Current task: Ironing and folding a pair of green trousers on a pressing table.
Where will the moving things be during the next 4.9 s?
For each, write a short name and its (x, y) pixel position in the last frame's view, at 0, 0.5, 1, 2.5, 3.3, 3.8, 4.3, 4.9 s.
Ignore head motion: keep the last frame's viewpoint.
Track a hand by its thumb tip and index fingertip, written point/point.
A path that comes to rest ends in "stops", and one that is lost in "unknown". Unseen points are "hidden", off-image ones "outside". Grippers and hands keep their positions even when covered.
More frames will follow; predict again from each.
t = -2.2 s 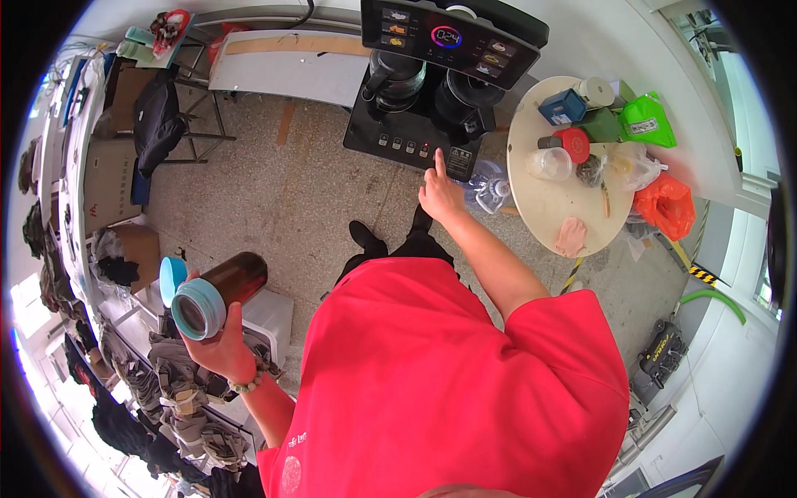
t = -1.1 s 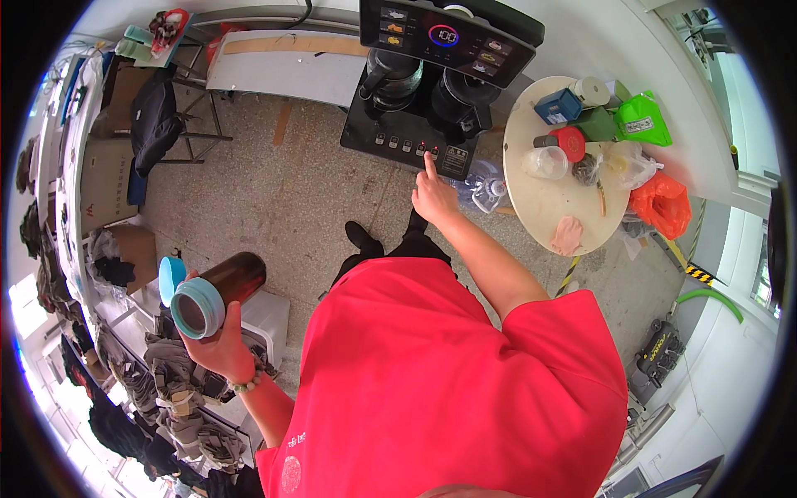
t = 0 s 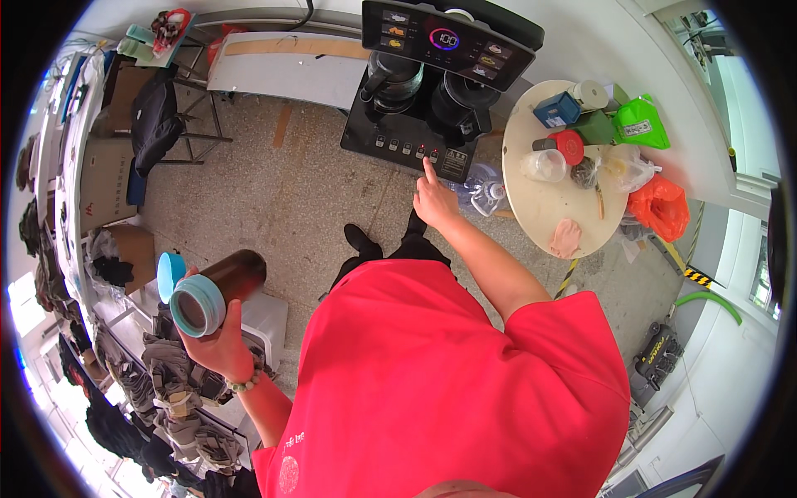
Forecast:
right hand: (419, 197)/(425, 189) (416, 197)/(424, 191) (416, 196)/(423, 190) (416, 196)/(422, 187) (417, 214)/(419, 207) (417, 214)/(417, 187) (415, 207)/(414, 190) (416, 196)/(415, 180)

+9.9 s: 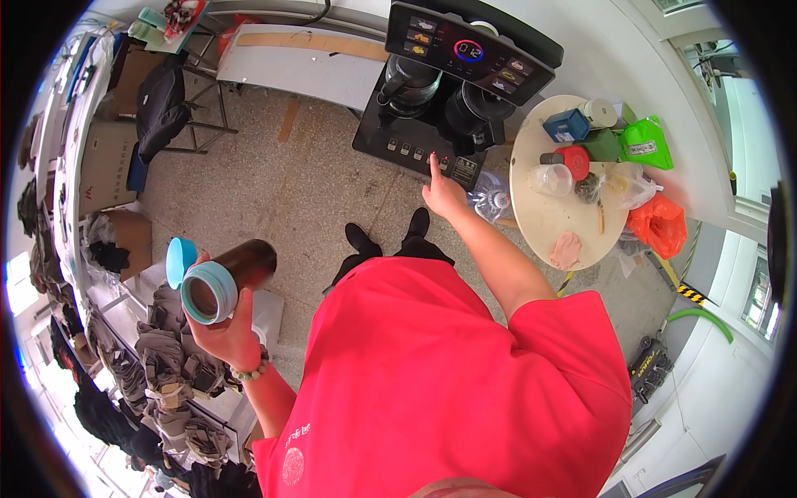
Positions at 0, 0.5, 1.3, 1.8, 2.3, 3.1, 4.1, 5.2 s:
brown bottle with blue lid: (229, 280) (230, 280) (233, 279) (251, 297) (274, 371) (300, 475) outside outside
right hand: (426, 189)/(437, 154) (425, 186)/(436, 151) (426, 188)/(436, 152) (421, 230)/(420, 220) (400, 252)/(392, 225) (293, 483)/(275, 469) outside outside

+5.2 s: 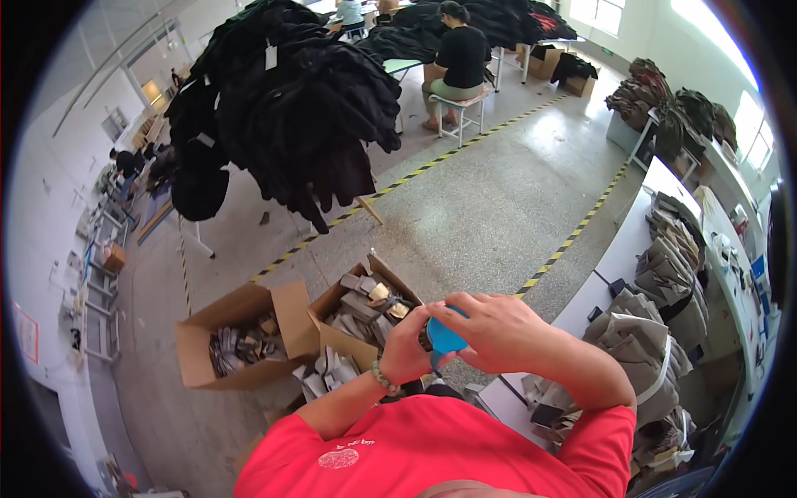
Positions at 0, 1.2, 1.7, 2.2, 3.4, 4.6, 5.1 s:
brown bottle with blue lid: (446, 334) (516, 148) (564, 116) (593, 111) (647, 107) (667, 105) (667, 105)
left hand: (457, 353)/(442, 312) (536, 137)/(524, 132) (569, 114)/(569, 101) (599, 107)/(600, 100) (653, 110)/(648, 104) (717, 126)/(716, 131) (737, 156)/(738, 159)
right hand: (458, 360)/(435, 306) (537, 136)/(529, 111) (569, 104)/(571, 89) (605, 95)/(611, 88) (659, 167)/(661, 174) (698, 201)/(698, 205) (708, 220)/(706, 221)

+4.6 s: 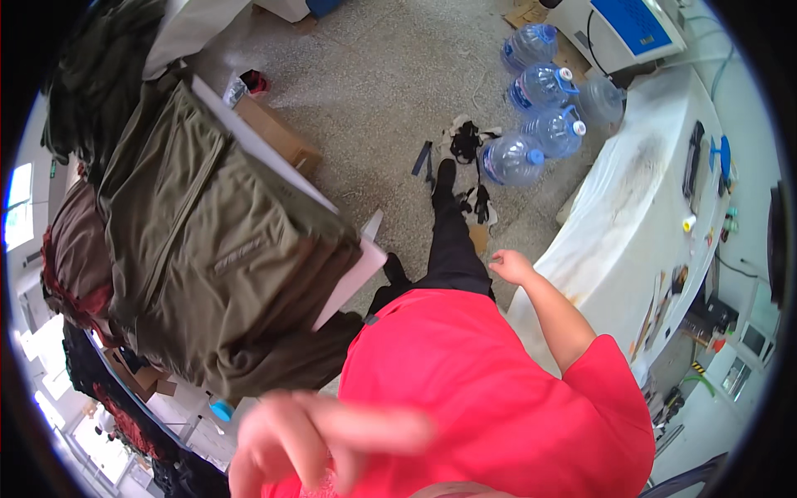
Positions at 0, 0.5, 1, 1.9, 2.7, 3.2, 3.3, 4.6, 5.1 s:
left hand: outside/(300, 465) outside unknown
right hand: (485, 263)/(488, 253) (523, 210)/(521, 214) (523, 137)/(520, 143) (469, 30)/(470, 36) outside outside outside unknown

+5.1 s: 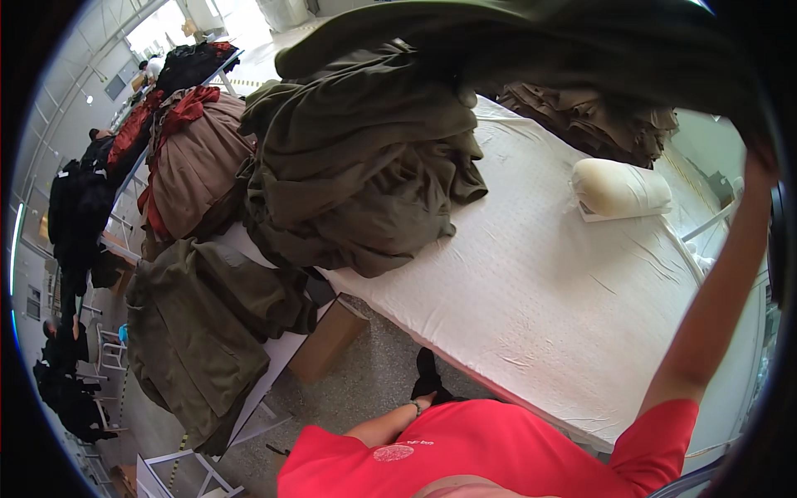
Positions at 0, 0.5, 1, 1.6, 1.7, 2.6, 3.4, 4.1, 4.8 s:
olive green garment: (534, 234) (622, 335) (603, 332) (603, 332) (603, 332) (603, 332) (603, 332) (603, 332) (622, 293)
padded white sleeve pressing arm: (621, 189) (621, 189) (621, 189) (621, 189) (621, 189) (621, 189) (625, 197) (645, 255) (645, 255)
left hand: (441, 391)/(437, 395) (555, 417)/(555, 415) (570, 436)/(565, 438) (634, 444)/(636, 420) (646, 481)/(661, 442) (490, 346)/(484, 336) unknown

